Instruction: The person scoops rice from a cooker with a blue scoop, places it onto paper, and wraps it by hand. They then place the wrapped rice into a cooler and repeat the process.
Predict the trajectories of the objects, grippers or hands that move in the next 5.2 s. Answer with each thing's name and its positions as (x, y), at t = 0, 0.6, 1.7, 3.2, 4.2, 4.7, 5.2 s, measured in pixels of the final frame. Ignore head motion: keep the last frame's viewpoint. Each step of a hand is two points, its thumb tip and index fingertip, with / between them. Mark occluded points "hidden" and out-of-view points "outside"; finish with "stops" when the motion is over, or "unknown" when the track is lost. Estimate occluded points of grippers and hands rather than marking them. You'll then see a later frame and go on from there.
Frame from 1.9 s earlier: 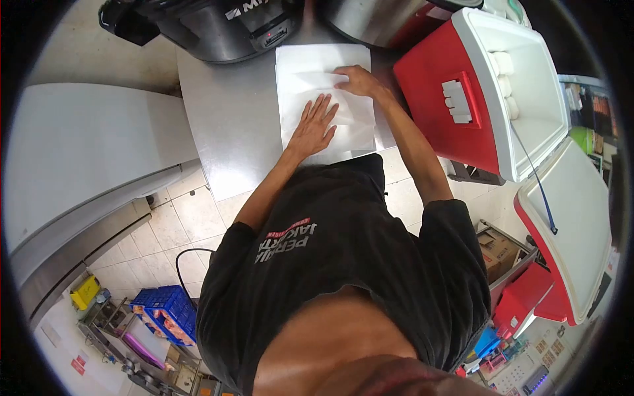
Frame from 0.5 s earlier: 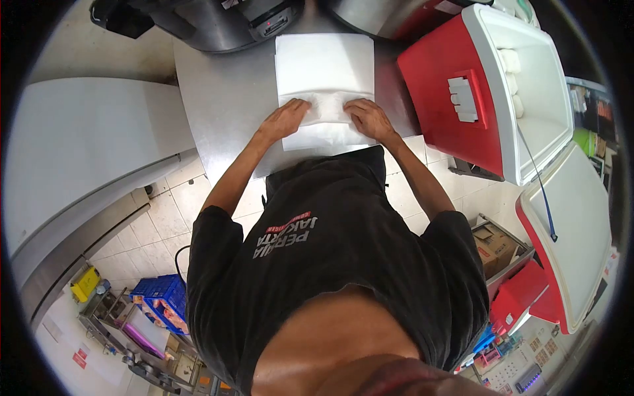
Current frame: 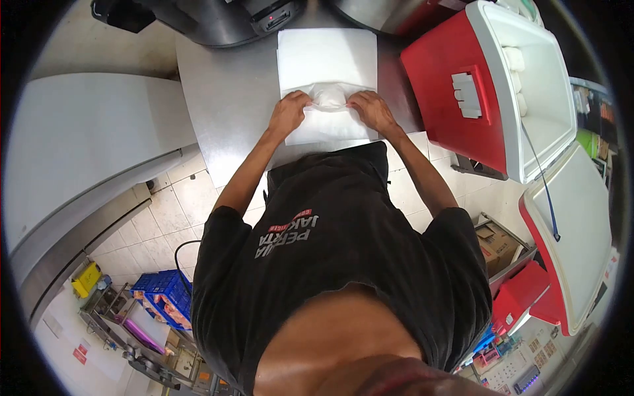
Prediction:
white paper rice wrap: (328, 97) (326, 87) (335, 85) (339, 79) (335, 78) (325, 82) (328, 80)
left hand: (304, 104)/(309, 97) (309, 89)/(307, 77) (327, 86)/(320, 81) (335, 92)/(325, 76) (336, 95)/(321, 52) (314, 102)/(306, 78) (314, 95)/(306, 76)
right hand: (351, 103)/(352, 98) (346, 91)/(347, 77) (342, 105)/(344, 88) (326, 78)/(346, 68) (351, 83)/(356, 67) (326, 94)/(321, 76) (331, 93)/(330, 63)

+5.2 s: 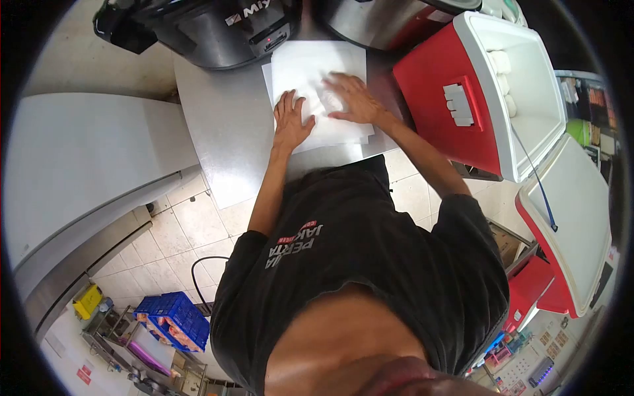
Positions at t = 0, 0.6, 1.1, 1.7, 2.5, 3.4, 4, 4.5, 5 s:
white paper rice wrap: (326, 99) (348, 67) (444, 77) (495, 91) hidden hidden hidden hidden hidden
left hand: (313, 114)/(305, 96) (321, 114)/(317, 105) unknown
right hand: (330, 112)/(327, 82) (343, 67)/(329, 61) unknown

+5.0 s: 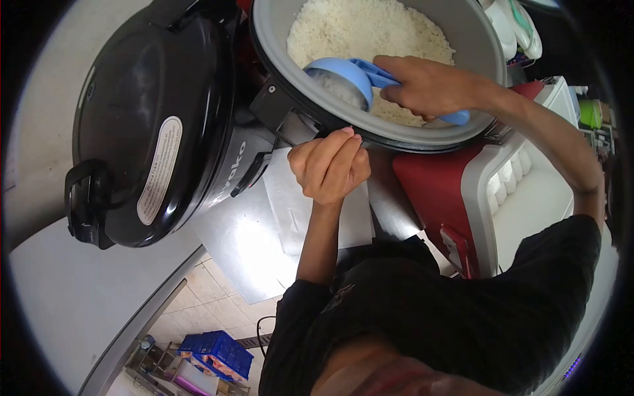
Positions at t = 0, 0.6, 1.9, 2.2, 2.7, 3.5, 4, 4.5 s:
blue plastic rice scoop: (347, 81) (359, 49) outside hidden (348, 215) (315, 173) hidden hidden
left hand: (346, 137)/(358, 134) (338, 140)/(354, 136) (323, 110)/(338, 107) (331, 120)/(319, 99) (313, 239)/(313, 231) (309, 242)/(309, 240) (307, 241)/(307, 231) (306, 244)/(308, 229)
right hand: (396, 91)/(396, 88) (400, 41)/(385, 19) outside/(389, 11) unknown

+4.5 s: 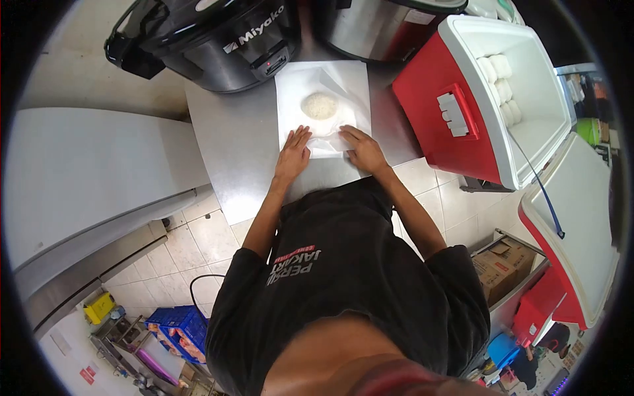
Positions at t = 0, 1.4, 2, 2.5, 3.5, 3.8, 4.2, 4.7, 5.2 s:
white paper rice wrap: (322, 107) (326, 123) (327, 139) (329, 139) (327, 137) (326, 137) (345, 125) (324, 131) hidden
left hand: (305, 147)/(309, 130) (328, 145)/(330, 129) (300, 145)/(306, 143) (310, 159)/(309, 146) (310, 140)/(311, 137) (310, 134)/(309, 125) (334, 137)/(331, 127) (328, 125)/(316, 112) (350, 147)/(341, 130)
right hand: (349, 148)/(341, 132) (340, 112)/(342, 104) (351, 142)/(345, 141) (345, 159)/(344, 147) (346, 151)/(342, 140) (344, 156)/(342, 138) (332, 133)/(346, 119) (331, 146)/(326, 116) (511, 55)/(509, 46)

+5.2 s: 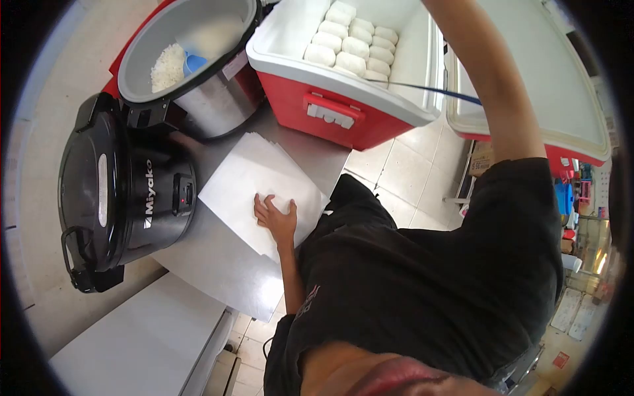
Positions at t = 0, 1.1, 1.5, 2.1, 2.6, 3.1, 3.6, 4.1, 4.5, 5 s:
blue plastic rice scoop: (194, 63) (194, 63) (194, 70) (191, 28) (197, 76) (169, 50) (159, 89) (178, 63) (168, 89) (187, 69)
left hand: (291, 200)/(273, 195) (208, 154)/(203, 153) (161, 103)/(159, 104) stops
right hand: (329, 4)/outside outside (190, 51)/(182, 60) (202, 19)/(203, 15) (207, 64)/(210, 61) (188, 45)/(197, 43) (176, 81)/(186, 76) (194, 50)/(195, 47) (185, 78)/(190, 75) (204, 49)/(208, 49)

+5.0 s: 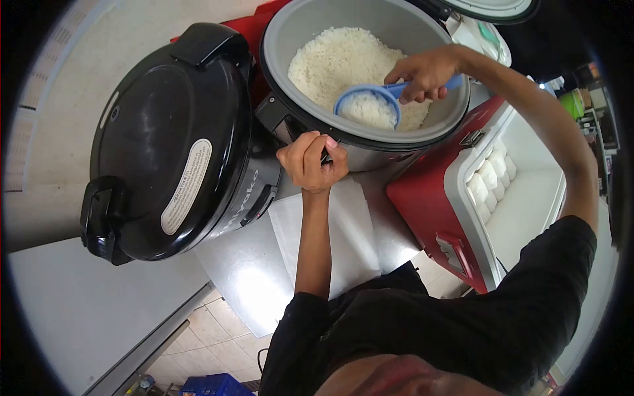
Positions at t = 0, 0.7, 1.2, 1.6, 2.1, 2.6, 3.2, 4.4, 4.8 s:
blue plastic rice scoop: (371, 105) outside (351, 187) (335, 237) (334, 200) hidden hidden hidden (387, 81)
white paper rice wrap: (327, 236) (327, 236) (327, 236) (327, 236) (327, 242) (327, 244) (331, 256) (329, 238) (335, 235)
left hand: (327, 135)/(323, 134) (327, 133)/(323, 129) (327, 278)/(326, 269) (333, 286)/(330, 277) (329, 288)/(329, 285) (324, 281)/(323, 278) (332, 290)/(331, 281) (300, 253)/(299, 251) (342, 270)/(342, 257)
right hand: (406, 103)/(405, 101) outside/(379, 10) (381, 255)/(372, 267) (358, 260)/(355, 247) (363, 263)/(366, 248) (351, 283)/(343, 265) (361, 275)/(361, 270) (364, 245)/(364, 237) (335, 233)/(335, 212)

